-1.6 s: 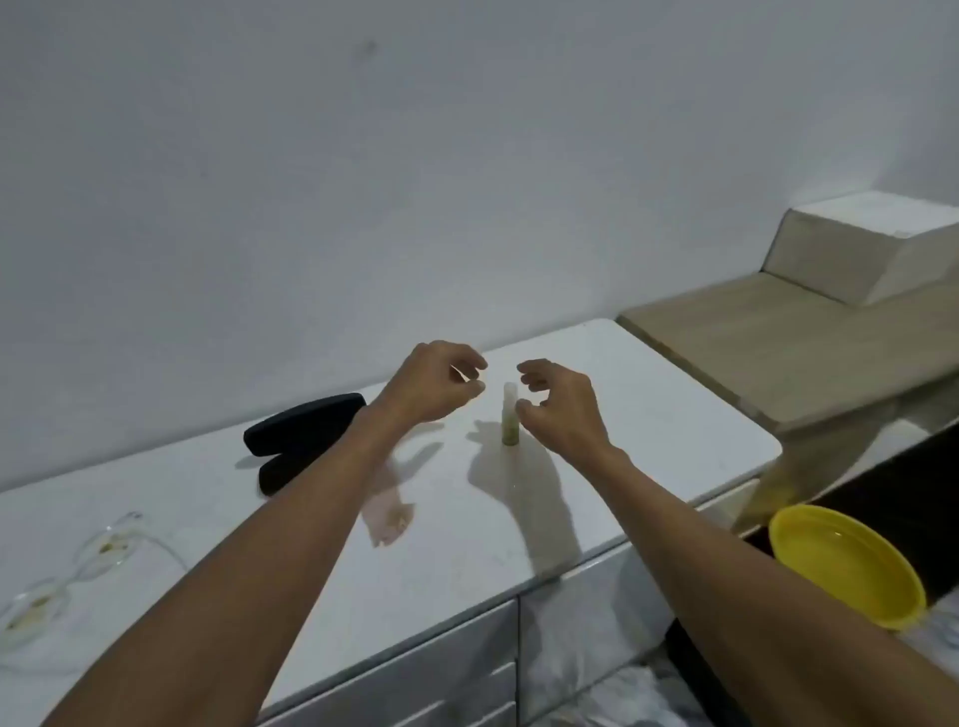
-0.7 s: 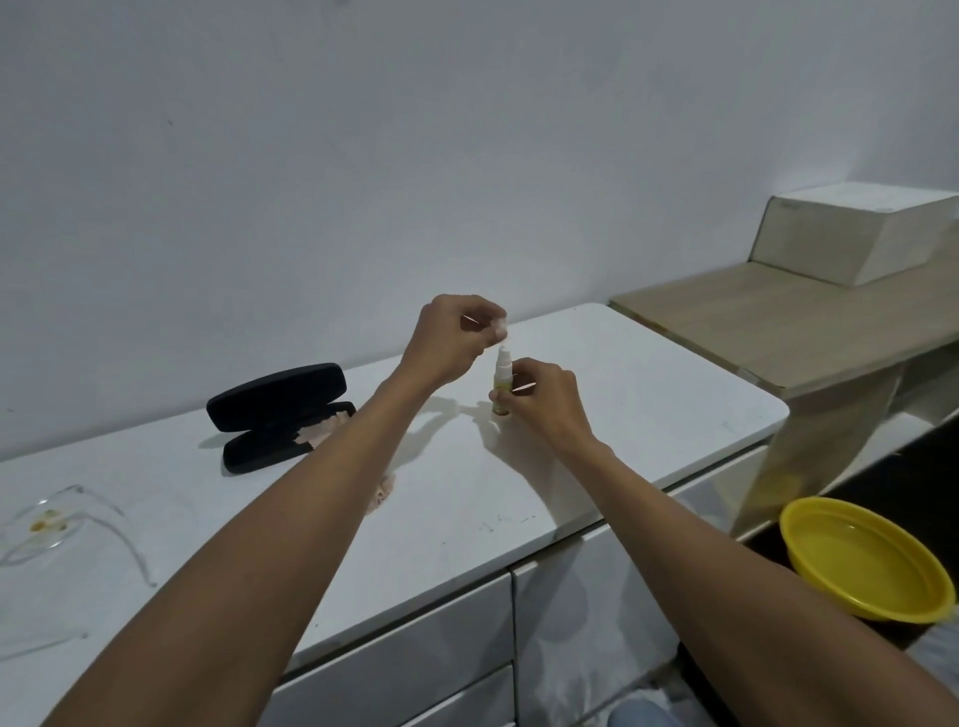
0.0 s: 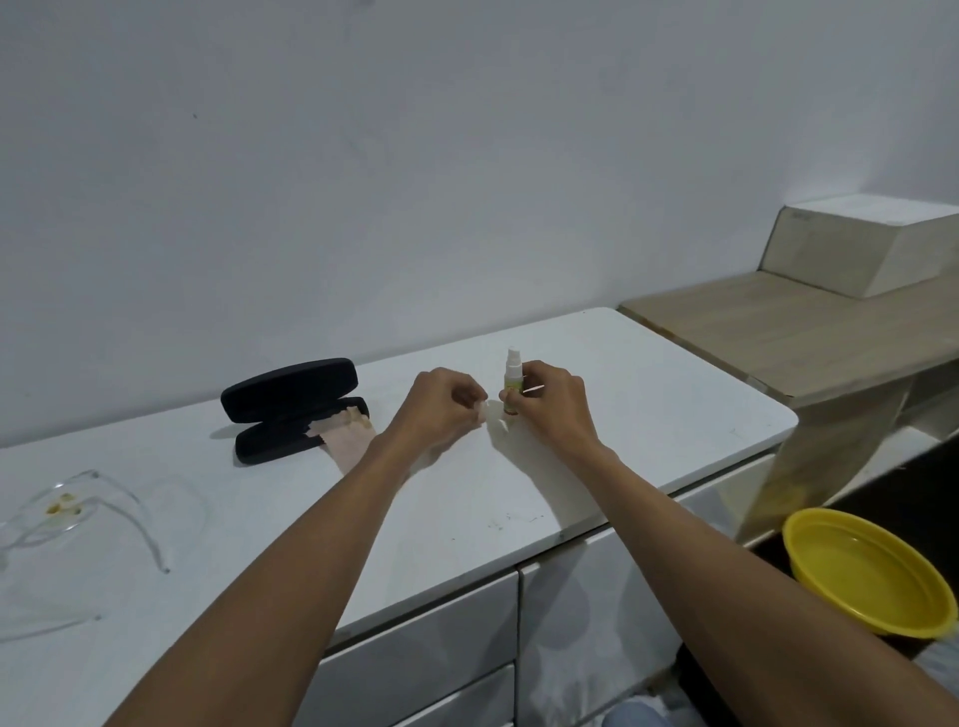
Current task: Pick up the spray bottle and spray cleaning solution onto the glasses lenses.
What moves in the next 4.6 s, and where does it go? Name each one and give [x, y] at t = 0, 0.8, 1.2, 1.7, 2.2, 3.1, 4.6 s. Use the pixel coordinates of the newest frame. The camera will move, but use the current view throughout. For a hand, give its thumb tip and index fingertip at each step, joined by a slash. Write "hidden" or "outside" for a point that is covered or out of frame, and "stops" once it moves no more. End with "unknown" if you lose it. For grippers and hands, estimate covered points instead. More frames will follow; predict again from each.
small spray bottle with green label: [512, 384] [216, 368] [67, 444] [87, 447] [194, 397] [110, 454] [124, 455]
clear-framed glasses: [52, 514] [52, 514] [52, 514] [56, 511] [52, 498] [83, 428] [84, 432]
left hand: [474, 421]/[482, 406] [143, 417]/[144, 408] outside outside outside outside outside
right hand: [506, 396]/[511, 385] [214, 383]/[201, 302] [64, 458]/[36, 375] [83, 458]/[64, 373] [190, 407]/[182, 336] [110, 465]/[66, 408] [121, 449]/[103, 419]

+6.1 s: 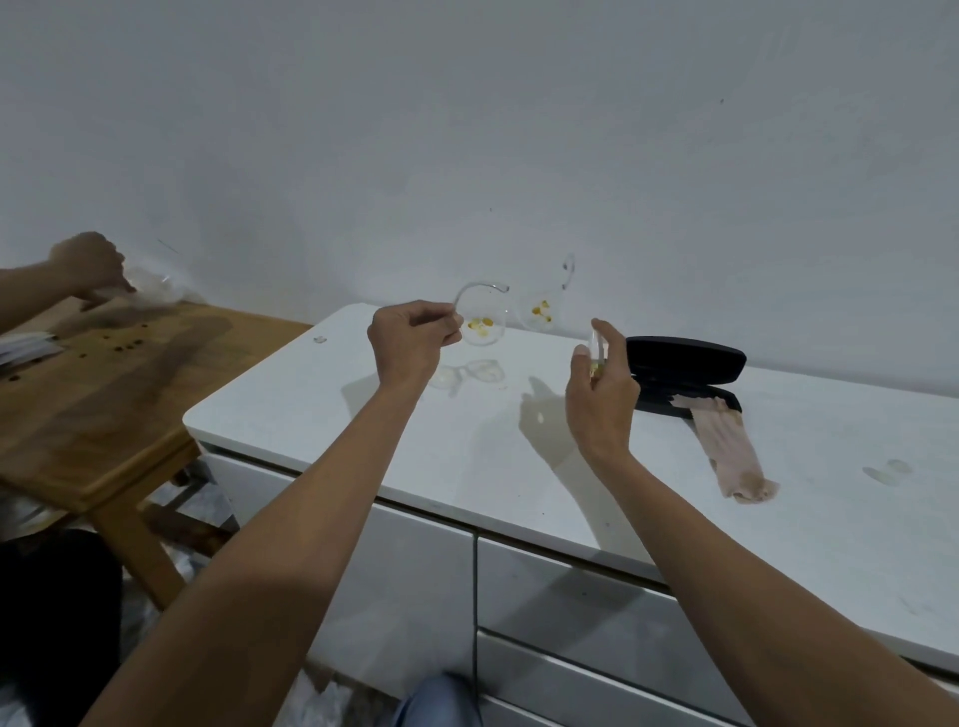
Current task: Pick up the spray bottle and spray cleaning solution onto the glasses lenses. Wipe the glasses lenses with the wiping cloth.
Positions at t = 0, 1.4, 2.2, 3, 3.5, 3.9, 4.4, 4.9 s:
small spray bottle with green label: [596, 364] [542, 362] [550, 366] outside outside outside stops
clear-framed glasses: [511, 315] [540, 302] [544, 312] [723, 356] [760, 374] [709, 363] [630, 353] [624, 355]
pale pink wiping cloth: [727, 447] [727, 447] [727, 447] [727, 447] [727, 447] [727, 447] [722, 438] [704, 431]
left hand: [458, 322]/[450, 315] [481, 307]/[473, 298] [488, 317]/[480, 307] [658, 353]/[654, 340] [690, 366]/[688, 353] [648, 358]/[643, 346] [574, 355]/[568, 344] [566, 358]/[560, 349]
right hand: [588, 352]/[591, 324] [538, 337]/[528, 317] [549, 339]/[538, 327] outside outside [862, 392]/[875, 346] [740, 470]/[709, 463] [719, 432]/[707, 443]

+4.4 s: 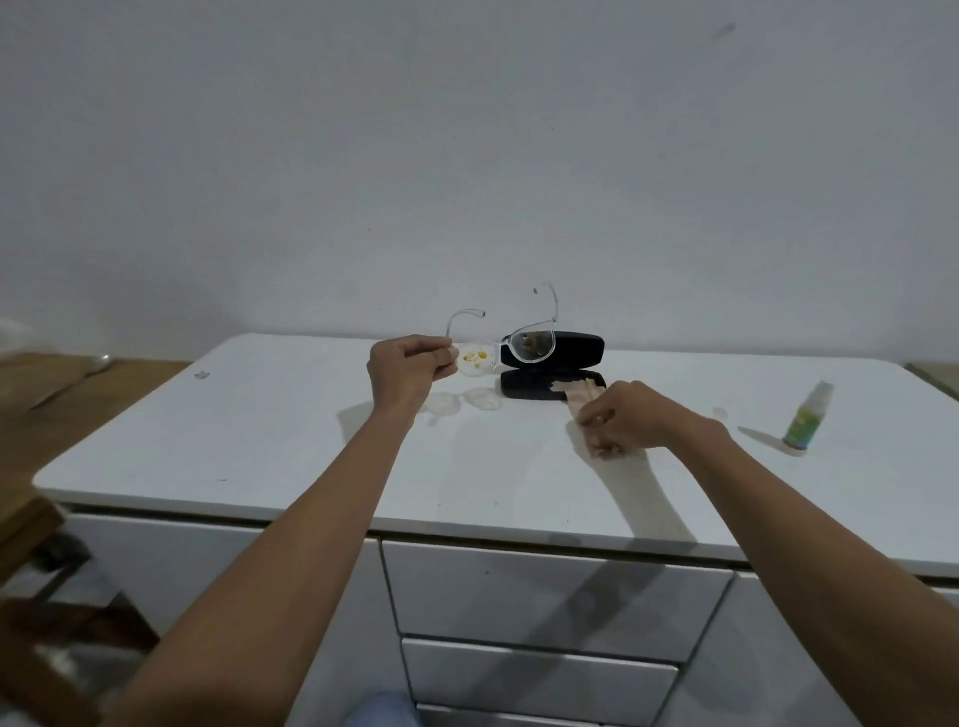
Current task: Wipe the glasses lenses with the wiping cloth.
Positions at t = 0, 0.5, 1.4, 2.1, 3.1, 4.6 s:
clear-framed glasses: [502, 348] [497, 351] [457, 341] [451, 327] [463, 331] [473, 337]
pale pink wiping cloth: [590, 412] [574, 408] [483, 356] [468, 332] [482, 339] [502, 349]
left hand: [453, 355]/[448, 346] [447, 359]/[441, 352] [404, 350]/[399, 344] [398, 337]/[396, 332] [409, 339]/[402, 331] [414, 348]/[410, 342]
right hand: [606, 437]/[583, 435] [586, 407]/[576, 418] [497, 341]/[487, 325] [473, 325]/[475, 322] [485, 326]/[487, 326] [509, 329]/[511, 329]

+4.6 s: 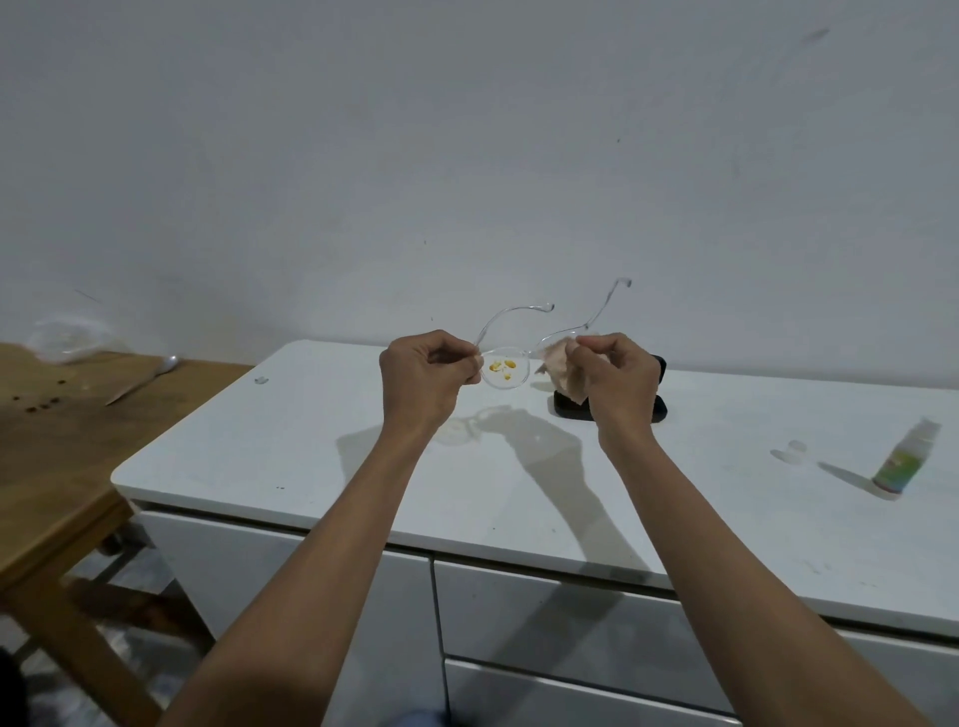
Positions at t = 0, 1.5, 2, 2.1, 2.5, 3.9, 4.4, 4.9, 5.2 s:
clear-framed glasses: [535, 357] [522, 333] [534, 329] [531, 329] [530, 339] [525, 330] [528, 335] [533, 329] [533, 313]
pale pink wiping cloth: [563, 369] [497, 371] [504, 368] [501, 369] [499, 371] [500, 362] [500, 374] [503, 358] [499, 345]
left hand: [474, 365]/[470, 359] [475, 357]/[475, 355] [492, 355]/[491, 355] [488, 354]/[486, 353] [478, 360]/[478, 356] [482, 353]/[478, 352] [484, 357]/[483, 356] [483, 347]/[481, 349] [484, 336]/[483, 338]
right hand: [571, 349]/[575, 349] [501, 353]/[499, 351] [504, 350]/[507, 345] [497, 355]/[499, 350] [517, 363]/[516, 361] [514, 344]/[512, 333] [503, 361]/[495, 355] [522, 348]/[514, 345] [500, 332]/[498, 327]

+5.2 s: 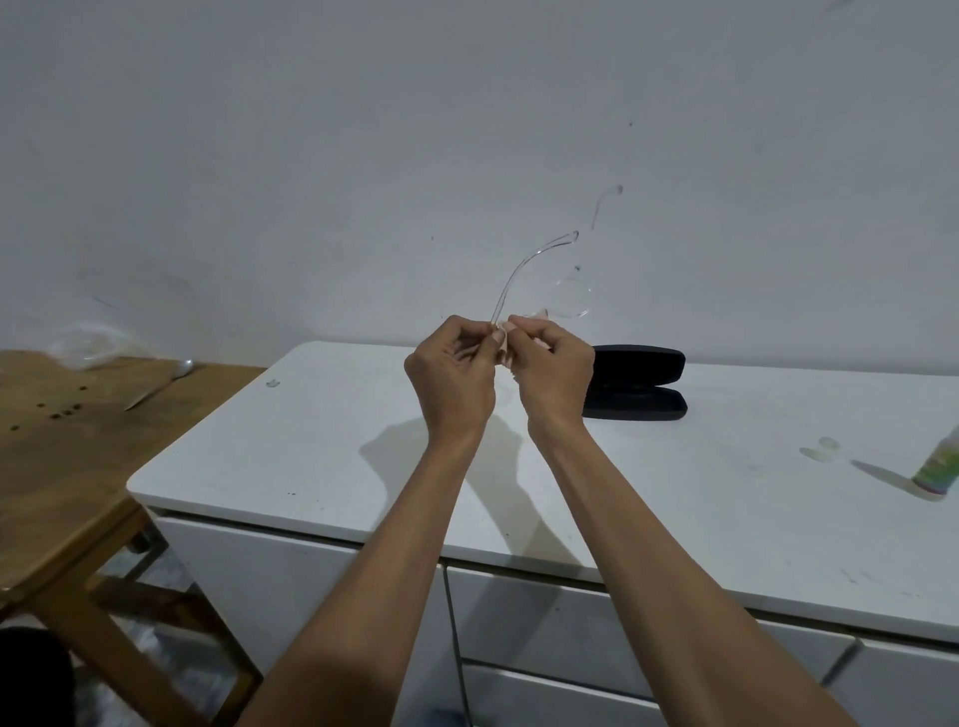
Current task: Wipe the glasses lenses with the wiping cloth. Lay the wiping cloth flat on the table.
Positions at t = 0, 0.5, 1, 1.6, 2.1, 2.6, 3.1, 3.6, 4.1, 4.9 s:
clear-framed glasses: [542, 312] [527, 338] [502, 353] [411, 399] [389, 406] stops
pale pink wiping cloth: [508, 345] [501, 379] [511, 379] [563, 389] [567, 388] [574, 379] [629, 347] [677, 352] [640, 320] [619, 366]
left hand: [492, 336]/[492, 338] [477, 359]/[473, 359] [450, 358]/[449, 364] [369, 410]/[365, 405] [345, 420]/[346, 413] [331, 441]/[348, 402] [618, 333]/[608, 333] [669, 284]/[666, 286] [654, 260]/[641, 261] [583, 292]/[567, 300]
right hand: [509, 331]/[507, 326] [504, 367]/[496, 367] [518, 367]/[506, 371] [568, 384]/[555, 388] [570, 379]/[559, 386] [581, 368]/[569, 371] [631, 315]/[621, 313] [706, 300]/[718, 318] [646, 341]/[665, 333] [683, 340]/[672, 318]

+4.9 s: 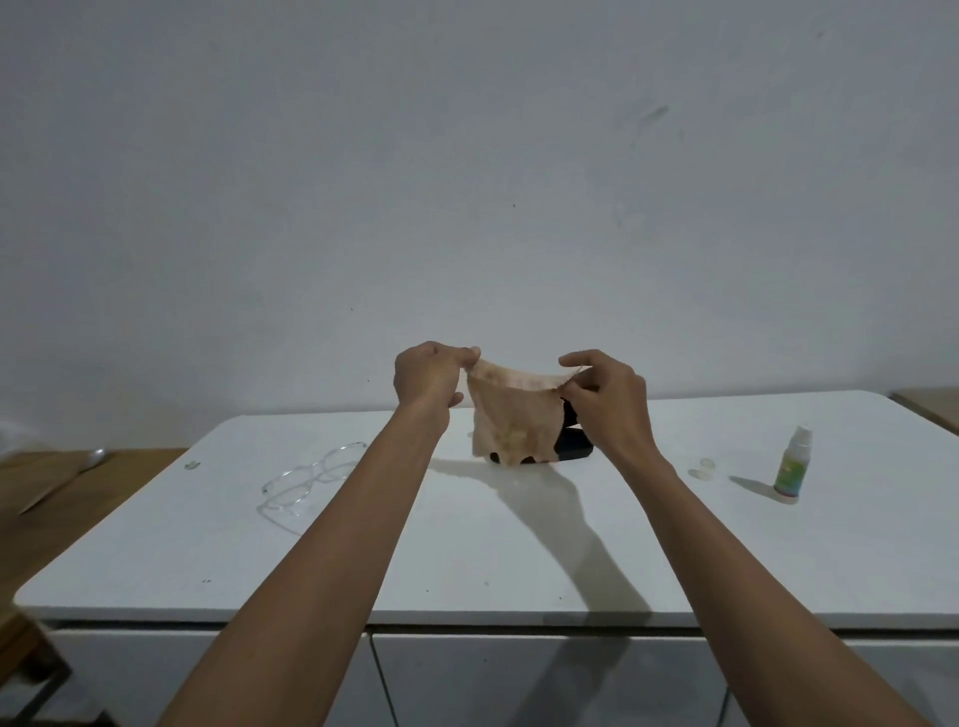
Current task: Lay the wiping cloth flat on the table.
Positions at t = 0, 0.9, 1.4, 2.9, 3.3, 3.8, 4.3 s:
pale pink wiping cloth: [517, 415] [537, 444] [529, 412] [537, 521] stops
left hand: [478, 353]/[465, 361] [494, 415]/[492, 400] [487, 384]/[479, 362] [514, 507]/[497, 497] [513, 531]/[508, 517] [520, 545]/[502, 542] [502, 580]/[506, 534]
right hand: [568, 387]/[557, 369] [568, 394]/[569, 405] [578, 375]/[572, 373] [580, 496]/[568, 508] [565, 520]/[558, 519] [563, 579]/[558, 543] [597, 566]/[569, 521]

